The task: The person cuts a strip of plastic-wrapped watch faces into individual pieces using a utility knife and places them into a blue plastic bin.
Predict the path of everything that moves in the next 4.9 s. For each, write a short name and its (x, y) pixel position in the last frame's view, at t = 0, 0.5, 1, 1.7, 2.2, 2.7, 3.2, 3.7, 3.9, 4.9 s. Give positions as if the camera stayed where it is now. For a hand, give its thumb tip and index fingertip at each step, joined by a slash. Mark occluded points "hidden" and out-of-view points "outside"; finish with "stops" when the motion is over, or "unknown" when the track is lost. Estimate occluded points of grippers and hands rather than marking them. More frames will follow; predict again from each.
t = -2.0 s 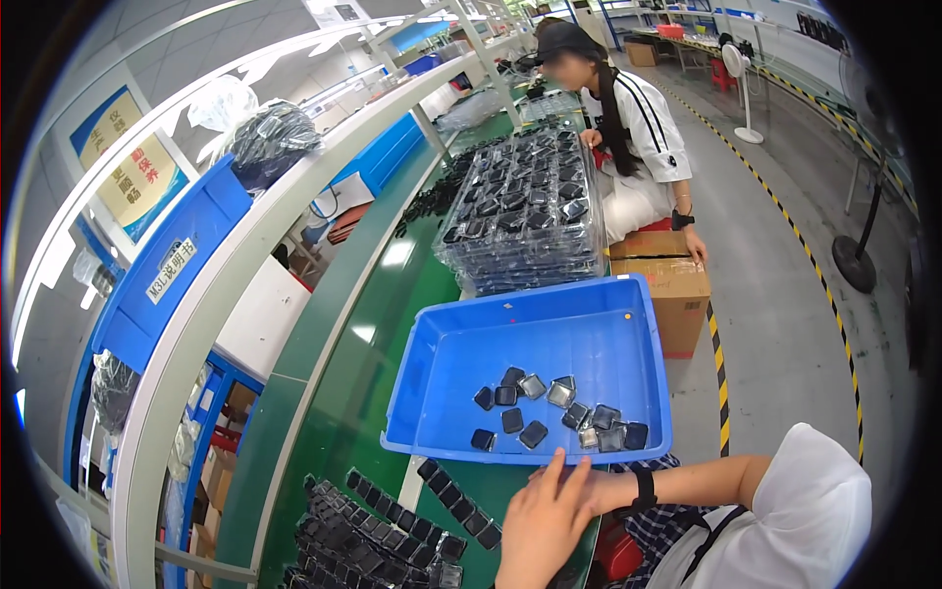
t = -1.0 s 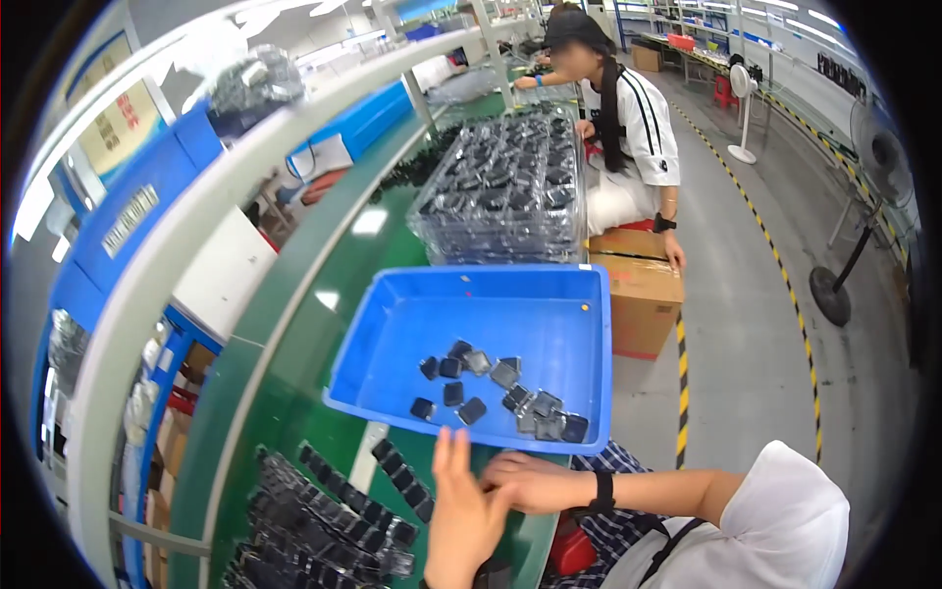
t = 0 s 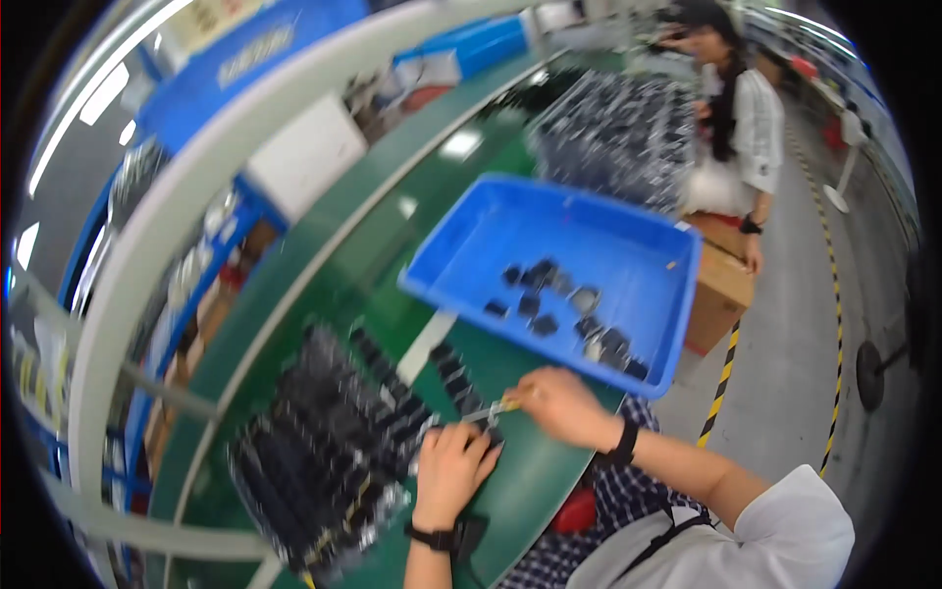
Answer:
yellow utility knife: (497, 408) (514, 416) (519, 425) (524, 433) (527, 437) (538, 436) (534, 419) (529, 426) (528, 426) (539, 424)
short strip of wrapped watch faces: (462, 390) (467, 404) (471, 404) (469, 405) (464, 409) (467, 401) (456, 386) (469, 379) stops
wrapped black watch face: hidden hidden hidden hidden hidden hidden hidden (506, 405) (530, 347) hidden
left hand: (496, 451)/(486, 443) (489, 435)/(481, 428) (494, 436)/(482, 432) (494, 439)/(481, 439) (495, 442)/(480, 443) (485, 452)/(479, 449) (474, 431)/(465, 428) (502, 394)/(506, 394) (526, 363)/(527, 351) (472, 452)/(471, 430)
right hand: (529, 406)/(512, 397) (533, 416)/(512, 409) (536, 423)/(512, 421) (544, 434)/(521, 430) (551, 435)/(522, 433) (550, 428)/(531, 428) (541, 429)/(521, 429) (536, 435)/(514, 432) stops

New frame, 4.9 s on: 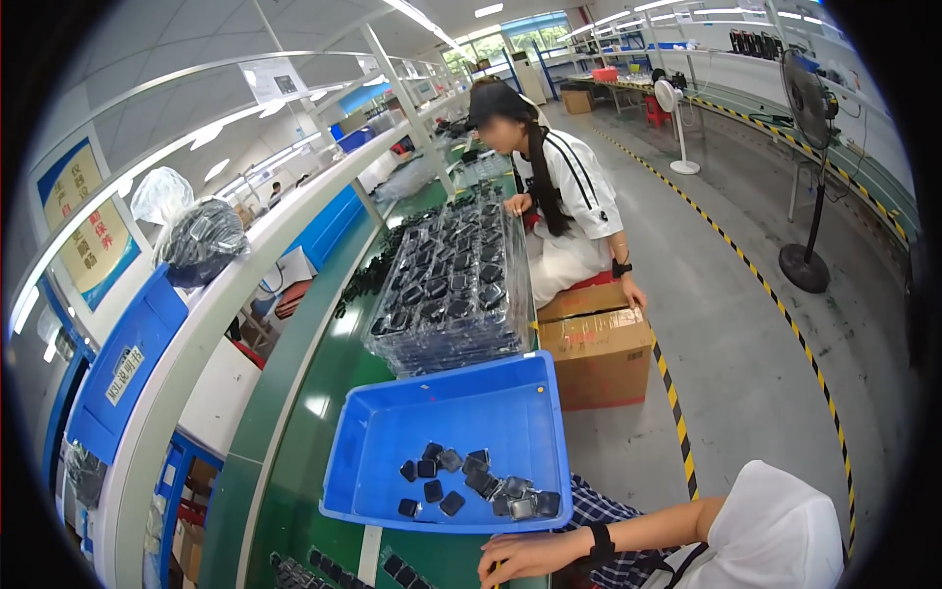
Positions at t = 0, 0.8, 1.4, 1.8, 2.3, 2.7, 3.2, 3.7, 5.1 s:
yellow utility knife: (495, 571) (471, 577) (480, 576) (484, 581) (488, 583) (502, 582) (511, 579) (507, 577) (479, 577)
short strip of wrapped watch faces: (405, 574) outside outside outside (432, 588) (434, 582) (421, 582) (427, 587) outside
wrapped black watch face: hidden hidden hidden hidden hidden outside (450, 586) hidden hidden
left hand: outside outside outside outside outside outside (441, 588)/outside outside/(423, 573) outside
right hand: (502, 581)/outside (489, 570)/(461, 577) (495, 569)/(472, 577) (501, 571)/(477, 580) (503, 571)/(478, 579) (516, 567)/(493, 577) (526, 565)/(502, 582) (522, 567)/(496, 584) (494, 569)/(470, 577)

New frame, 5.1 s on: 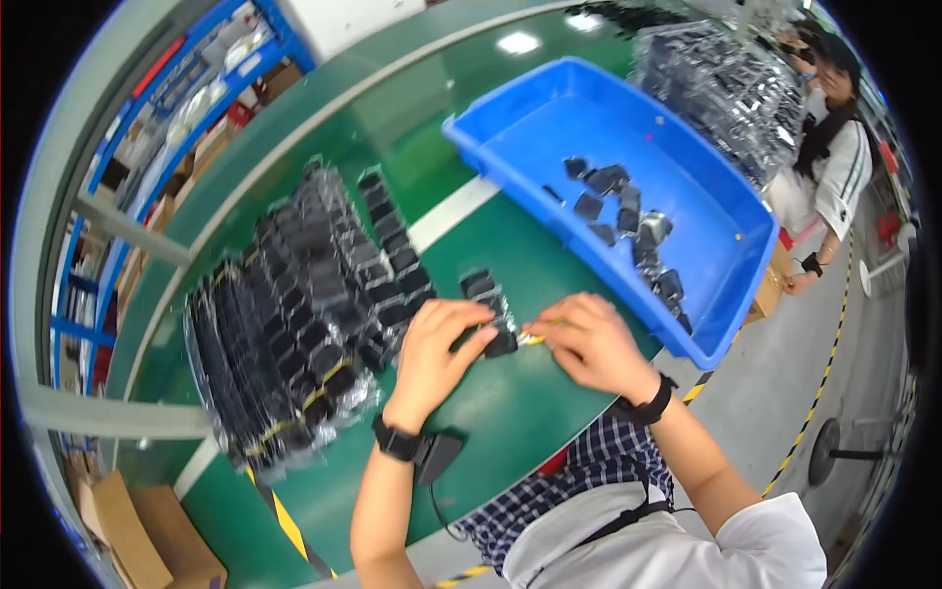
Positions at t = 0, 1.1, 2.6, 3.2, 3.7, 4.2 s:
short strip of wrapped watch faces: (489, 311) (484, 310) (475, 318) (525, 293) (525, 293) (492, 288)
wrapped black watch face: hidden hidden (493, 349) (479, 311) hidden hidden
left hand: (485, 334)/(487, 322) (488, 333)/(485, 324) (486, 338)/(481, 334) (477, 302)/(475, 294) (558, 298)/(564, 274) (463, 327)/(461, 295)
right hand: (555, 344)/(531, 331) (553, 330)/(531, 323) (566, 345)/(540, 337) (558, 355)/(532, 351) (551, 347)/(525, 345) (529, 347)/(511, 342)

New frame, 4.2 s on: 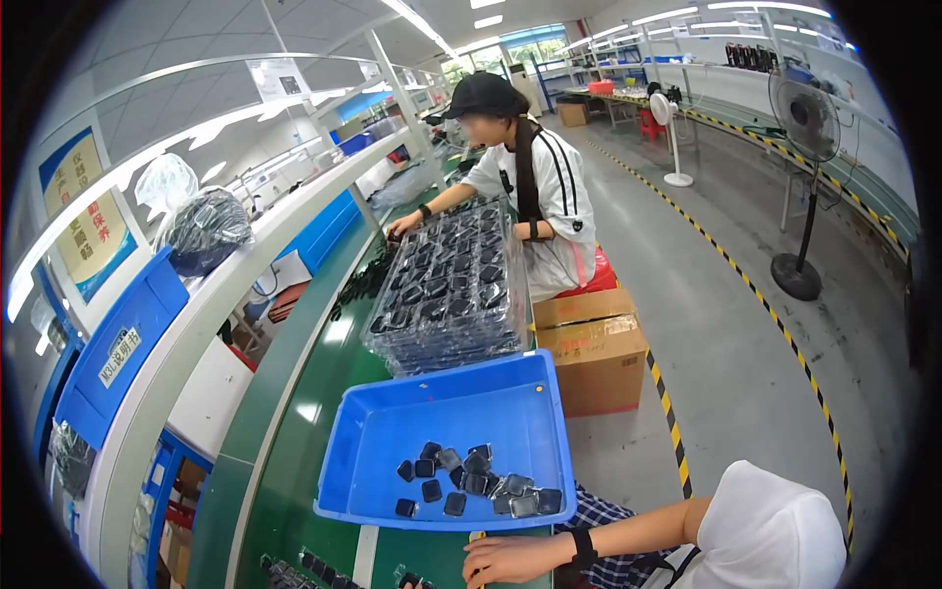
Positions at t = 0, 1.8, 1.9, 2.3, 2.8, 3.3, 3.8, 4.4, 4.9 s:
yellow utility knife: (477, 567) (475, 575) (475, 577) (476, 577) (474, 581) outside (449, 576) (453, 576) (480, 586)
short strip of wrapped watch faces: (412, 580) (419, 584) (420, 584) (424, 588) outside outside outside outside outside
left hand: outside/(416, 587) outside/(417, 587) outside/(416, 587) outside/(416, 586) outside/(416, 585) outside/(417, 587) outside outside outside
right hand: (484, 581)/(470, 588) (489, 583)/outside (489, 583)/outside (490, 582)/outside (487, 584)/outside (482, 582)/(464, 584) (475, 569)/(453, 563) (487, 565)/(459, 566) (498, 576)/(475, 581)

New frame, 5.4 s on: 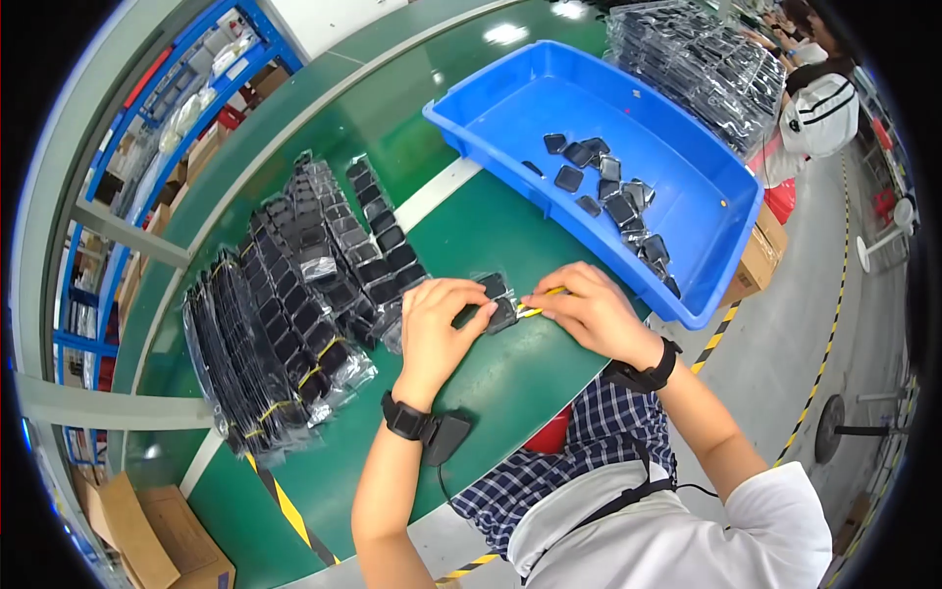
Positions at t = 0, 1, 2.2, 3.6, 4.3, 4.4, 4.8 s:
yellow utility knife: (531, 308) (534, 313) (544, 320) (522, 308) (600, 335) (631, 313) (735, 273)
short strip of wrapped watch faces: (496, 302) (500, 304) (499, 303) (485, 308) (495, 312) (492, 314) (515, 246)
wrapped black watch face: hidden (505, 322) (606, 213) hidden hidden hidden hidden
left hand: (491, 308)/(481, 304) (497, 312)/(490, 307) (488, 238)/(492, 220) (480, 309)/(478, 301) (497, 326)/(489, 294) (496, 330)/(487, 298) (535, 268)/(524, 233)
right hand: (549, 314)/(529, 304) (553, 316)/(535, 301) (565, 328)/(549, 314) (544, 309)/(520, 300) (624, 362)/(612, 320) (652, 342)/(649, 299) (708, 276)/(716, 259)

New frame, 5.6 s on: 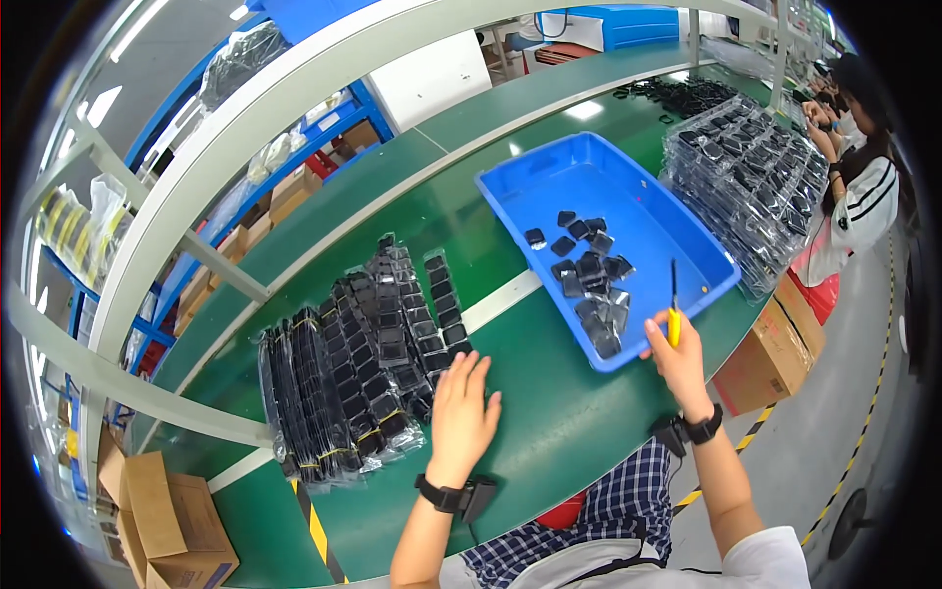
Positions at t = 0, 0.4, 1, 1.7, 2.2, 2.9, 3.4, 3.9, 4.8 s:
yellow utility knife: (674, 314) (639, 242) (580, 360) (562, 421) (559, 428) (560, 430) (599, 408) (564, 413) (560, 425)
blue plastic bin: (605, 244) (576, 206) (566, 203) stops
long strip of wrapped watch faces: (449, 312) (471, 337) (492, 356) (495, 363) (498, 366) (507, 362) stops
wrapped black watch face: hidden hidden hidden hidden hidden (532, 440) (493, 439) hidden hidden
left hand: (499, 393)/(491, 360) (505, 409)/(492, 379) (532, 437)/(528, 418) (536, 450)/(539, 429) (529, 433)/(527, 420) (533, 433)/(533, 426) (505, 434)/(501, 419) (530, 448)/(529, 436) (521, 423)/(514, 416)
right hand: (648, 321)/(657, 326) (613, 247)/(620, 254) (595, 369)/(599, 345) (581, 426)/(568, 412) (576, 432)/(561, 418) (579, 432)/(563, 419) (616, 420)/(605, 403) (584, 418)/(569, 404) (580, 430)/(563, 419)

